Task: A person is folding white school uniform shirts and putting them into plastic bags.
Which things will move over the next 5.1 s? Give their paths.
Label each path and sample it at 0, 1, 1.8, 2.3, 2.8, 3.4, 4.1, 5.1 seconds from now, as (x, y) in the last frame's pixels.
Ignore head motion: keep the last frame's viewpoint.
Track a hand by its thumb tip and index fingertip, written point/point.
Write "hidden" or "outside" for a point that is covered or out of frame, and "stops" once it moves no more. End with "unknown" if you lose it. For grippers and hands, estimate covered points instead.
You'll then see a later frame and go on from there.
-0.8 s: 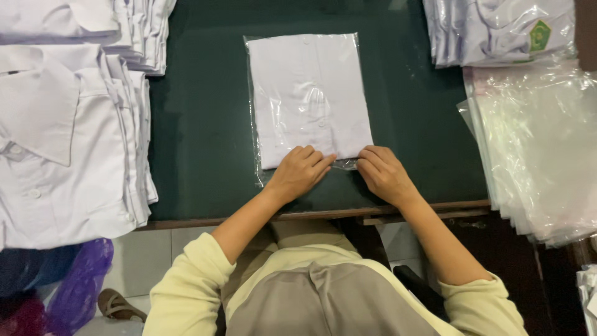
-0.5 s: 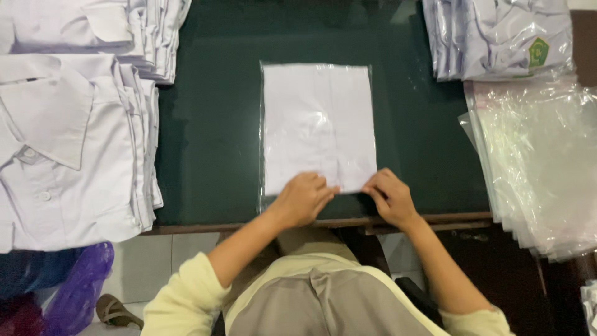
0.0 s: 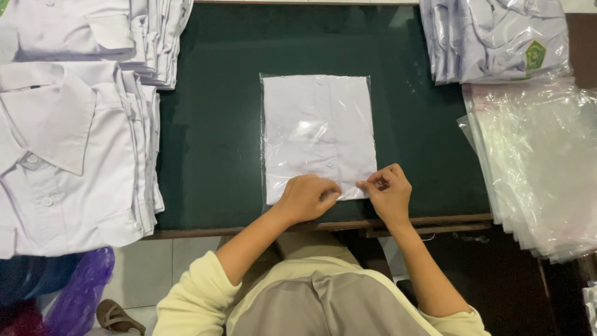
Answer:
folded white shirt in a clear plastic bag: (318, 138) (318, 138) (318, 139) (318, 138) (319, 137) (318, 138) (318, 138) (319, 197)
left hand: (341, 202)/(338, 200) (300, 215)/(302, 190) (272, 199)/(266, 204) (343, 195)/(348, 169) (338, 189)/(346, 160) (287, 194)/(299, 172) (279, 195)/(285, 193) (258, 261)/(271, 256)
right hand: (359, 186)/(372, 188) (348, 200)/(346, 173) (344, 203)/(345, 175) (343, 202)/(345, 173) (307, 216)/(301, 183) (349, 192)/(339, 168) (363, 187)/(357, 169) (370, 263)/(356, 253)

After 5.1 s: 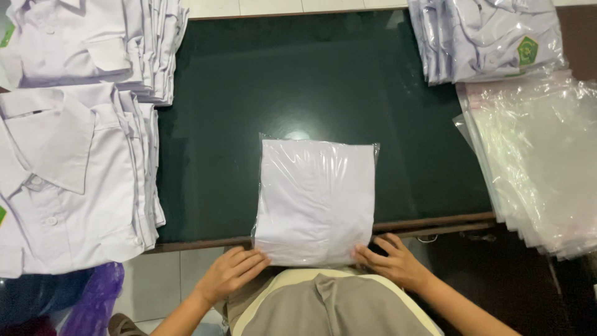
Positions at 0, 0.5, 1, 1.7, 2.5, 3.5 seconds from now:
folded white shirt in a clear plastic bag: (316, 202) (317, 183) (318, 145) (317, 143) (320, 144) (314, 185)
left hand: (258, 268)/(270, 263) (269, 243)/(271, 233) (293, 223)/(292, 203) (283, 211)/(277, 206) (348, 204)/(361, 182) (281, 252)/(301, 247)
right hand: (370, 266)/(356, 257) (374, 235)/(366, 230) (370, 225)/(376, 202) (377, 192)/(384, 197) (351, 220)/(340, 204) (365, 245)/(345, 234)

